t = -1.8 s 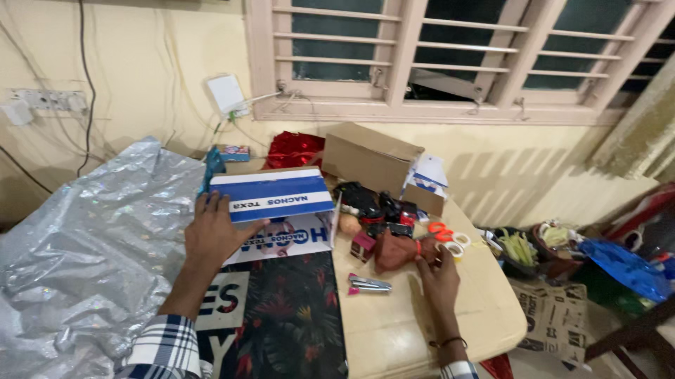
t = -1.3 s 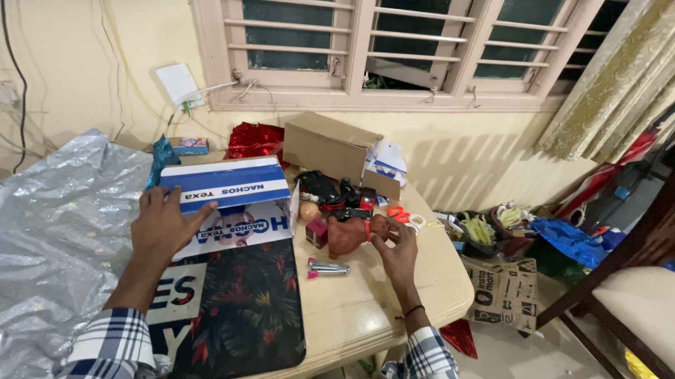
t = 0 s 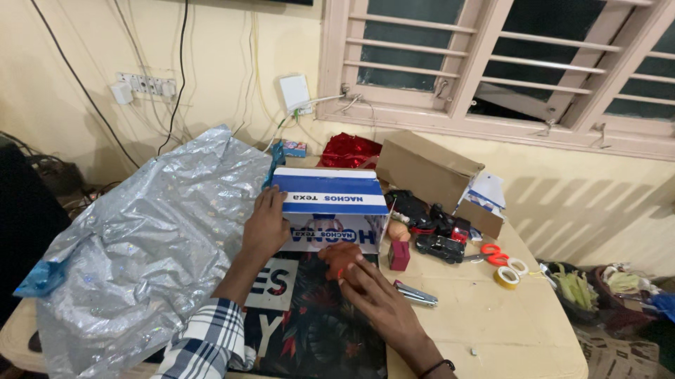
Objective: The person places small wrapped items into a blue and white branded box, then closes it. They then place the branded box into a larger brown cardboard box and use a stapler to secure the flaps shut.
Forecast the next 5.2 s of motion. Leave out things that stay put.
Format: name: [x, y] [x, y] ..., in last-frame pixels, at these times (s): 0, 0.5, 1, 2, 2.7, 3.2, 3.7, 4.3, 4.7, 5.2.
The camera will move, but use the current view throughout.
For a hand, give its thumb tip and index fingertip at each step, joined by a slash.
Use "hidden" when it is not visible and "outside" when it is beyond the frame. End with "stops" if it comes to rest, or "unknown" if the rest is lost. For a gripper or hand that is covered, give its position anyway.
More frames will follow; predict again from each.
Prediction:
reddish-brown animal figurine: [341, 258] [344, 249] [329, 253] [344, 228] [348, 228] stops
small crimson ring box: [399, 255] [399, 255] [399, 255] [399, 255] [399, 255] [399, 255] [399, 255] [395, 253] [386, 256] [336, 253]
right hand: [360, 301]/[342, 281] [353, 254]/[361, 232] [348, 253]/[341, 230] [350, 257]/[354, 229] [346, 244]/[346, 225] [351, 243]/[350, 234] [358, 264]/[355, 257] [388, 255]/[405, 245] [399, 265]/[394, 252] [345, 269]/[347, 250]

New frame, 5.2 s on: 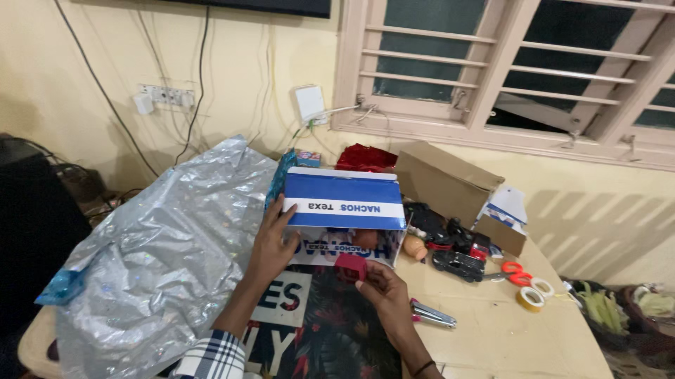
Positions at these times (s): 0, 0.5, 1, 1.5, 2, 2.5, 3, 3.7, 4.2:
small crimson ring box: [350, 267] [355, 263] [332, 262] [335, 267] [334, 267] [336, 270] [334, 272] [332, 263] [337, 267]
left hand: [296, 234]/[294, 205] [319, 262]/[317, 243] [322, 261]/[328, 254] [317, 254]/[337, 258] [318, 253]/[343, 272] [343, 273]/[336, 254] [319, 256]/[330, 258] [320, 258]/[329, 255] [332, 266]/[335, 259]
right hand: [359, 285]/[362, 265] [362, 282]/[371, 259] [351, 267]/[353, 253] [338, 286]/[343, 251] [345, 282]/[347, 258] [336, 287]/[348, 259] [329, 289]/[341, 261] [344, 273]/[344, 265] [339, 286]/[342, 279]

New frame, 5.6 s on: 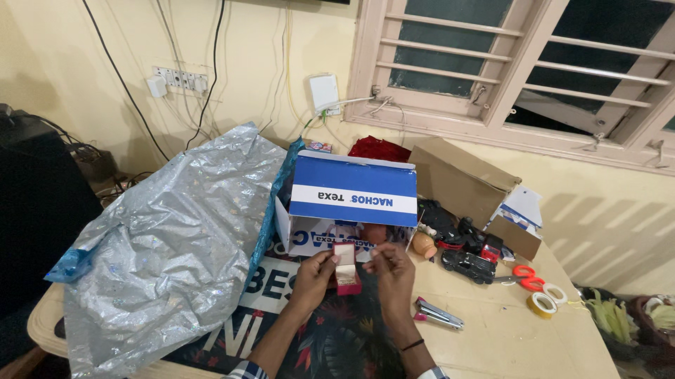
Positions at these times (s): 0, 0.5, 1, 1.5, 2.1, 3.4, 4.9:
small crimson ring box: [346, 270] [347, 271] [349, 276] [348, 276] [348, 274] [345, 258] [367, 249]
left hand: [337, 257]/[346, 257] [338, 258]/[346, 257] [341, 260]/[347, 256] [340, 259]/[350, 265] [338, 258]/[349, 261] [328, 261]/[327, 247] [329, 236]/[324, 213]
right hand: [373, 252]/[373, 249] [357, 262]/[356, 256] [359, 263]/[359, 258] [357, 266]/[355, 259] [357, 269]/[359, 250] [349, 280]/[367, 257] [362, 267]/[379, 250]

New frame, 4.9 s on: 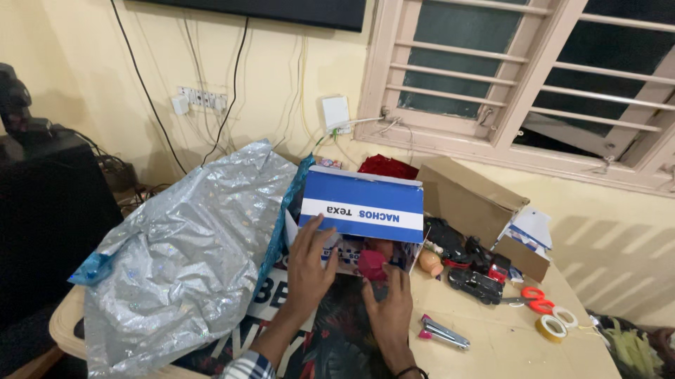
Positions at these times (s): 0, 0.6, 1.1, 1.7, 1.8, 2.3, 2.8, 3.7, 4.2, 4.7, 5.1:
small crimson ring box: [372, 264] [372, 265] [374, 259] [354, 248] [352, 242] [354, 242] [354, 242] [356, 243] stops
left hand: [336, 250]/[332, 227] [344, 242]/[357, 215] [350, 230]/[355, 211] [354, 227]/[353, 212] [353, 230]/[353, 213] [350, 234]/[352, 216] [349, 235]/[350, 216] [349, 237]/[350, 216] [347, 236]/[351, 218] [337, 238]/[345, 212] [369, 253]/[370, 226]
right hand: [367, 281]/[385, 265] [367, 282]/[384, 266] [368, 276]/[383, 261] [350, 266]/[356, 255] [349, 263]/[354, 252] [343, 265]/[346, 249] [342, 262]/[349, 254] [332, 262]/[342, 246] [334, 261]/[347, 243] [414, 307]/[415, 297] [494, 309]/[503, 297]

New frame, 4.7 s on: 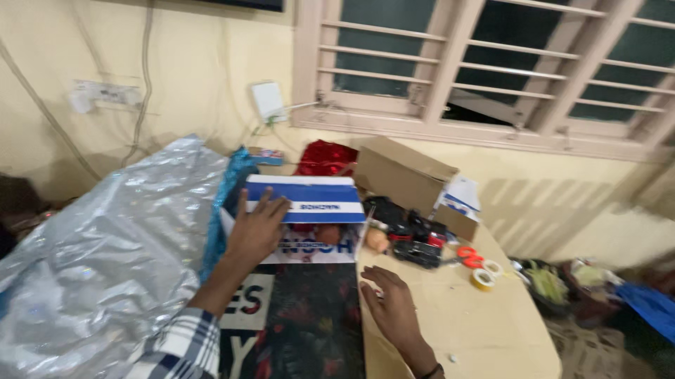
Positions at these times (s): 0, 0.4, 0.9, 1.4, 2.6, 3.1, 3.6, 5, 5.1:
small peach vase with pink roses: [377, 240] [377, 240] [377, 240] [375, 236] [346, 253] [335, 260] [312, 274] [287, 231] [284, 230]
left hand: [281, 228]/[285, 201] [314, 238]/[312, 211] [347, 275]/[351, 260] [342, 267]/[344, 251] [346, 265]/[344, 253] [322, 249]/[337, 252] [304, 252]/[319, 257] [258, 207]/[253, 193] [262, 201]/[257, 188]
right hand: [363, 283]/[363, 273] [434, 271]/[440, 259] [384, 250]/[391, 236] [374, 248]/[386, 235] [348, 280]/[362, 251] [379, 262]/[386, 245] [342, 290]/[341, 267] [285, 254]/[288, 238] [284, 253]/[290, 238]

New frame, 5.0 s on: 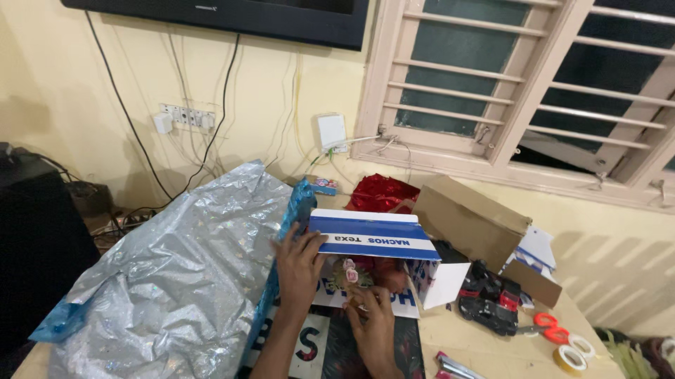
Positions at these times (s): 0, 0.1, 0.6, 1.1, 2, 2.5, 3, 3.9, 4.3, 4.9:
blue and white Nachos Texa box: [369, 259] [372, 261] [378, 263] [379, 264] [379, 265] [373, 283] [378, 284] [380, 268] stops
small peach vase with pink roses: [353, 283] [351, 282] [361, 283] [355, 272] [345, 269] [345, 289] stops
left hand: [324, 252]/[322, 238] [331, 248]/[328, 234] [340, 233]/[332, 225] [339, 233]/[331, 226] [340, 235]/[331, 227] [323, 273]/[323, 256] [326, 281]/[323, 259] [301, 292]/[288, 264] [315, 297]/[280, 264] [304, 297]/[290, 290]
right hand: [346, 306]/[351, 289] [346, 306]/[354, 289] [352, 302]/[362, 279] [349, 278]/[348, 263] [348, 289]/[342, 263] [369, 328]/[365, 312] [445, 307]/[473, 288] [469, 297]/[478, 298] [469, 298]/[475, 300] [460, 305]/[459, 302]

